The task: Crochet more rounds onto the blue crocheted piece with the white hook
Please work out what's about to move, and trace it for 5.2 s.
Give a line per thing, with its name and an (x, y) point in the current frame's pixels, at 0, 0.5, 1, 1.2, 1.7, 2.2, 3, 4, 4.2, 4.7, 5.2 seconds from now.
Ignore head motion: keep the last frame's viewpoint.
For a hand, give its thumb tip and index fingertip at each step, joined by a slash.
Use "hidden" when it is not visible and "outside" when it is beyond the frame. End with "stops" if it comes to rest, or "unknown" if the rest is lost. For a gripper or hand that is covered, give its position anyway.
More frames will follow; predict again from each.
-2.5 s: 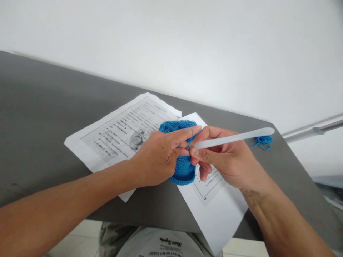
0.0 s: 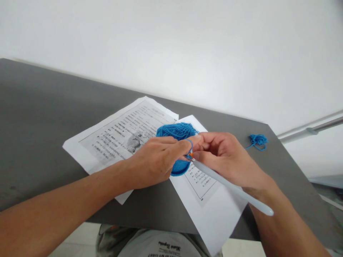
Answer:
white crochet hook: (225, 183) (223, 165) (226, 167) (227, 167) (222, 142) (214, 137) (209, 136) (206, 131) (207, 132) (206, 131) (216, 131)
blue crocheted piece: (181, 166) (178, 160) (178, 161) (178, 161) (179, 159) (179, 164) (180, 163) (181, 165) (181, 167) (183, 170) (189, 167)
orange stitch marker: (191, 154) (189, 144) (190, 143) (192, 143) (189, 139) (189, 138) (186, 137) (183, 141) (184, 143) (186, 143) (195, 143)
left hand: (175, 150)/(189, 157) (177, 143)/(183, 144) (179, 143)/(186, 149) (176, 144)/(185, 152) (177, 140)/(187, 135) (189, 150)/(190, 127) (193, 153)/(185, 115) (191, 152)/(188, 123) (188, 139)/(191, 125) (191, 157)/(193, 124) (192, 175)/(195, 121)
right hand: (190, 161)/(190, 159) (188, 139)/(195, 146) (190, 139)/(195, 147) (191, 139)/(196, 147) (191, 146)/(194, 138) (194, 139)/(191, 136) (197, 131)/(195, 135) (190, 131)/(194, 141) (192, 132)/(194, 140) (193, 130)/(196, 140) (206, 130)/(204, 139)

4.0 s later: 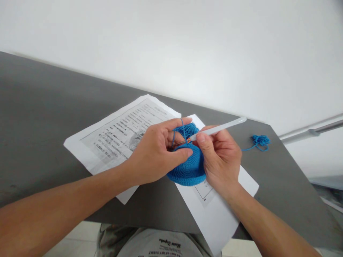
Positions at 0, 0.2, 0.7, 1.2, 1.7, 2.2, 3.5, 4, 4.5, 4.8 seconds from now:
white crochet hook: (213, 131) (214, 131) (213, 131) (225, 131) (228, 131) (227, 134) (217, 181) hidden hidden hidden
blue crocheted piece: (186, 165) (186, 168) (189, 170) (195, 168) (197, 167) (193, 147) (194, 144) (187, 149) stops
orange stitch marker: (189, 141) (190, 142) (192, 143) (202, 143) (205, 142) (198, 128) (175, 142) (167, 147) (165, 150) (165, 149)
left hand: (196, 151)/(193, 122) (194, 139)/(196, 124) (198, 157)/(198, 123) (199, 176)/(200, 120) (197, 177)/(201, 119) (191, 154)/(188, 105) unknown
right hand: (196, 130)/(200, 141) (198, 131)/(200, 140) (201, 130)/(202, 140) (215, 129)/(211, 139) (216, 129)/(212, 139) (212, 135)/(213, 136) (191, 160)/(187, 161) (183, 177)/(185, 188) (181, 188)/(184, 193) (183, 188)/(177, 189)

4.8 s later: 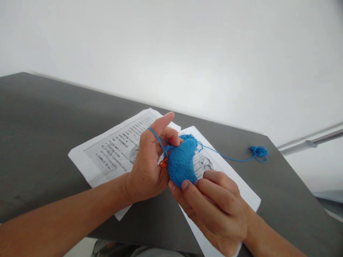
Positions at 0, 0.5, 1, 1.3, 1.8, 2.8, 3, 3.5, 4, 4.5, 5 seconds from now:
white crochet hook: hidden hidden hidden (185, 231) (161, 214) (166, 207) (167, 210) (213, 201) (217, 155) (208, 156) (214, 159)
blue crocheted piece: (182, 163) (185, 162) (185, 167) (184, 165) (188, 165) (189, 162) (189, 162) (188, 151) (187, 156) (186, 166) (186, 165)
orange stitch marker: (163, 163) (166, 161) (166, 165) (168, 157) (177, 155) hidden hidden hidden (180, 136) (186, 145) (190, 146)
left hand: (190, 169)/(174, 117) (189, 172)/(181, 119) (186, 168)/(191, 128) (181, 158)/(183, 127) (192, 153)/(188, 126) (193, 153)/(187, 131) (193, 152)/(186, 131) (185, 137)/(185, 124) (186, 151)/(177, 120) (188, 159)/(183, 125) (192, 158)/(179, 123)
right hand: (180, 201)/(175, 202) (178, 192)/(178, 198) (185, 196)/(173, 205) (177, 202)/(169, 198) (168, 199)/(159, 191) (168, 192)/(162, 187) (168, 195)/(163, 188) (192, 172)/(190, 176) (202, 151)/(207, 146) (193, 153)/(197, 145) (196, 153)/(200, 146)

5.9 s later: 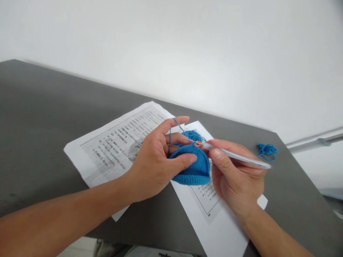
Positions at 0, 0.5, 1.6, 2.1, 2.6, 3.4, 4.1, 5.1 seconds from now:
white crochet hook: (229, 154) (228, 151) (249, 156) (228, 153) (227, 155) (233, 182) (231, 190) (228, 155)
blue crocheted piece: (191, 166) (191, 171) (186, 174) (189, 175) (187, 169) (190, 184) (190, 181) (190, 176)
orange stitch marker: (198, 144) (199, 148) (197, 151) (198, 150) (197, 146) (205, 161) hidden (202, 154)
left hand: (201, 157)/(187, 121) (201, 157)/(188, 121) (195, 159)/(188, 125) (198, 160)/(196, 138) (196, 153)/(192, 130) (202, 163)/(197, 166) (201, 162)/(196, 165) (201, 158)/(194, 129)
right hand: (208, 151)/(215, 142) (215, 150)/(215, 141) (235, 152)/(222, 149) (217, 151)/(213, 144) (214, 151)/(212, 142) (210, 144)/(203, 158) (203, 153)/(206, 170) (217, 148)/(209, 143)

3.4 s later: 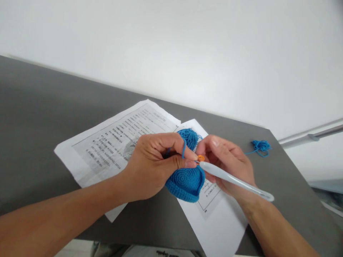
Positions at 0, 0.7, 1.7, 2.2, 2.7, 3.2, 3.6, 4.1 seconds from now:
white crochet hook: (228, 178) (226, 186) (223, 152) (239, 149) (250, 161) (239, 198) (228, 165) (220, 168)
blue crocheted piece: (186, 181) (186, 179) (186, 173) (186, 174) (184, 171) (183, 165) (186, 170) (182, 166)
orange stitch marker: (201, 158) hidden (198, 151) (197, 152) (195, 151) (191, 147) (194, 145) (193, 143)
left hand: (197, 161)/(193, 164) (197, 159)/(192, 162) (197, 155)/(189, 126) (192, 157)/(184, 122) (190, 153)/(184, 123) (185, 148)/(181, 122) (191, 151)/(185, 126) (193, 153)/(183, 122)
right hand: (206, 141)/(199, 156) (198, 150)/(202, 167) (212, 144)/(204, 140) (228, 144)/(214, 145) (221, 155)/(215, 148) (201, 173)/(195, 162) (202, 157)/(198, 147) (201, 162)/(195, 148)

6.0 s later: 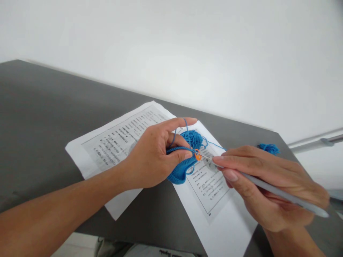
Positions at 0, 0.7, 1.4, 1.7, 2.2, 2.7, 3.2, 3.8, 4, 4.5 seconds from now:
white crochet hook: (255, 181) (257, 191) (221, 150) (224, 150) (246, 154) (252, 158) (256, 164) (260, 169) (259, 169) (243, 156)
blue crocheted piece: (181, 167) (176, 168) (184, 163) (185, 165) (184, 168) (184, 170) (182, 174) (182, 178) stops
orange stitch marker: (198, 156) (194, 160) (200, 149) (201, 150) (201, 151) (201, 153) (199, 161) (199, 164) (199, 167) (201, 165)
left hand: (194, 153)/(196, 123) (191, 158)/(197, 132) (196, 146)/(193, 123) (197, 147)/(193, 124) (199, 151)/(194, 127) (199, 153)/(196, 130) (198, 158)/(198, 136) (197, 161)/(201, 140) (197, 164)/(201, 143) (201, 162)/(203, 141)
right hand: (221, 166)/(211, 162) (219, 174)/(209, 174) (216, 143)/(209, 140) (217, 142)/(211, 139) (233, 147)/(227, 143) (235, 148)/(230, 146) (232, 155)/(230, 154) (231, 159)/(228, 158) (228, 161)/(225, 160) (230, 150)/(226, 153)

